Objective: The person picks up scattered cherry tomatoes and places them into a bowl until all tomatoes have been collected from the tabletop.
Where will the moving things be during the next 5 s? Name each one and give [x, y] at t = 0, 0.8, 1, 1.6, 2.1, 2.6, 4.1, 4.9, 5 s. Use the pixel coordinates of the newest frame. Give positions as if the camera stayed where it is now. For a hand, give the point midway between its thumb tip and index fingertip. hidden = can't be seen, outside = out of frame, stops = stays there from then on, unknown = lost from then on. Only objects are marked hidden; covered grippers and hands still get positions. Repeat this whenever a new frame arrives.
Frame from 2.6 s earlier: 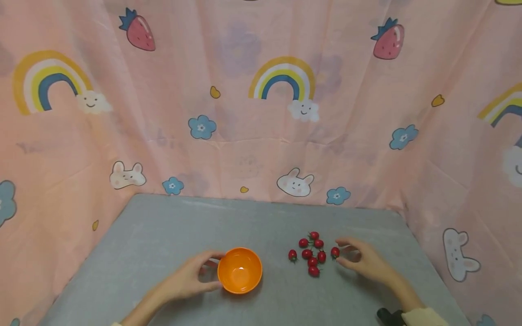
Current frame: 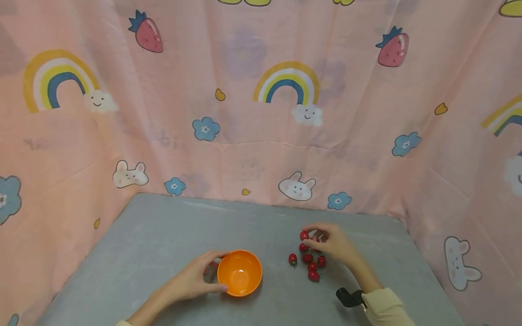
red cherry tomato: [304, 236] [279, 242] [275, 246] [260, 258] [248, 278] stops
right hand: [309, 236] [285, 242] [281, 245] [266, 257] [267, 258] [296, 249] [329, 261] stops

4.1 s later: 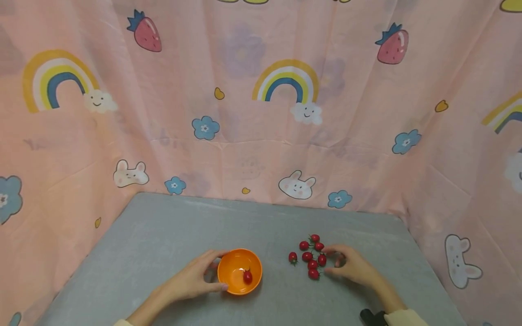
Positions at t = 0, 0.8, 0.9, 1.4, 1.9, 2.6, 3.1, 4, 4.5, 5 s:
red cherry tomato: [321, 260] [320, 260] [319, 259] [317, 260] [318, 260] [326, 252] [326, 251] [311, 247] [293, 245] [276, 247]
right hand: [329, 259] [325, 259] [325, 260] [322, 260] [324, 261] [331, 253] [332, 251] [315, 248] [300, 247] [283, 247]

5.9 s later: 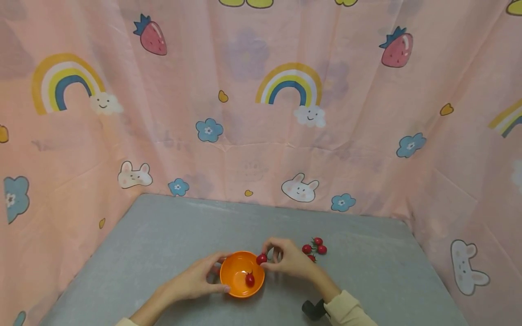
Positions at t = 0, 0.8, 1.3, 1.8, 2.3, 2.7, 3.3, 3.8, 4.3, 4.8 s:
red cherry tomato: [261, 259] [243, 274] stops
red cherry tomato: [316, 278] [316, 278] [316, 278] [316, 278] [316, 278] [316, 278] [318, 274] [320, 269] [321, 260] [313, 250]
right hand: [268, 258] [282, 255] [307, 251] [323, 253] [329, 265] [324, 273] [322, 275] [325, 269] [326, 259] [317, 251]

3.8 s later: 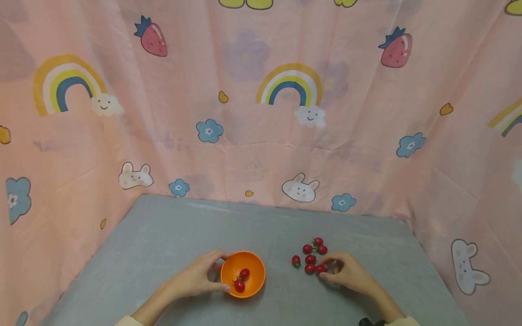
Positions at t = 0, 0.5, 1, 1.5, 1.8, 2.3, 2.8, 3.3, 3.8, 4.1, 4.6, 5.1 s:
red cherry tomato: [321, 269] [321, 259] [314, 250] [304, 249] [300, 249] [291, 250] [278, 249] [267, 252] [262, 259] [249, 281] stops
right hand: [325, 268] [326, 259] [317, 251] [310, 250] [305, 250] [296, 251] [284, 249] [273, 251] [268, 259] [270, 258] [289, 255] [318, 250]

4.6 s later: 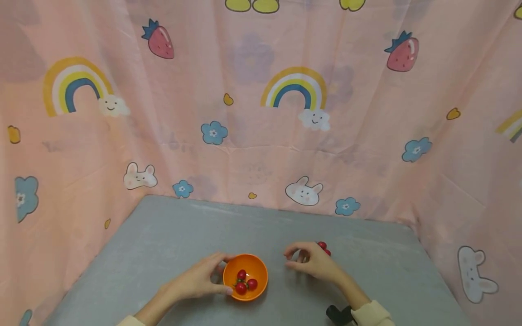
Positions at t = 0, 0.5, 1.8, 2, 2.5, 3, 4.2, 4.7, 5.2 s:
red cherry tomato: [327, 253] [327, 253] [327, 253] [326, 253] [329, 253] [332, 248] [300, 249] [279, 253] [267, 259]
right hand: [292, 258] [322, 254] [330, 253] [330, 252] [333, 252] [335, 248] [305, 250] [284, 253] [273, 260]

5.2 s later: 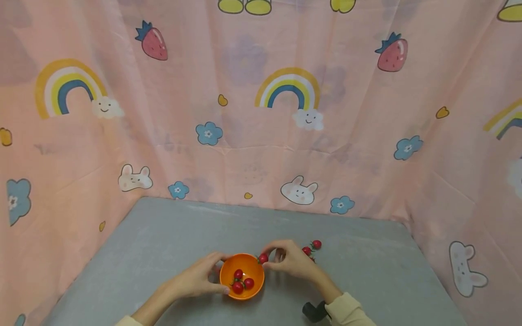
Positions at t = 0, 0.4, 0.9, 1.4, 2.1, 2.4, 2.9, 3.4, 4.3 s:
red cherry tomato: [263, 258] [260, 261] [248, 275] stops
red cherry tomato: [316, 244] [316, 244] [316, 244] [316, 244] [316, 244] [316, 244] [316, 244] [317, 242] [327, 245]
right hand: [268, 259] [265, 261] [275, 258] [301, 252] [323, 248] [324, 247] [323, 240] [321, 242] [330, 245]

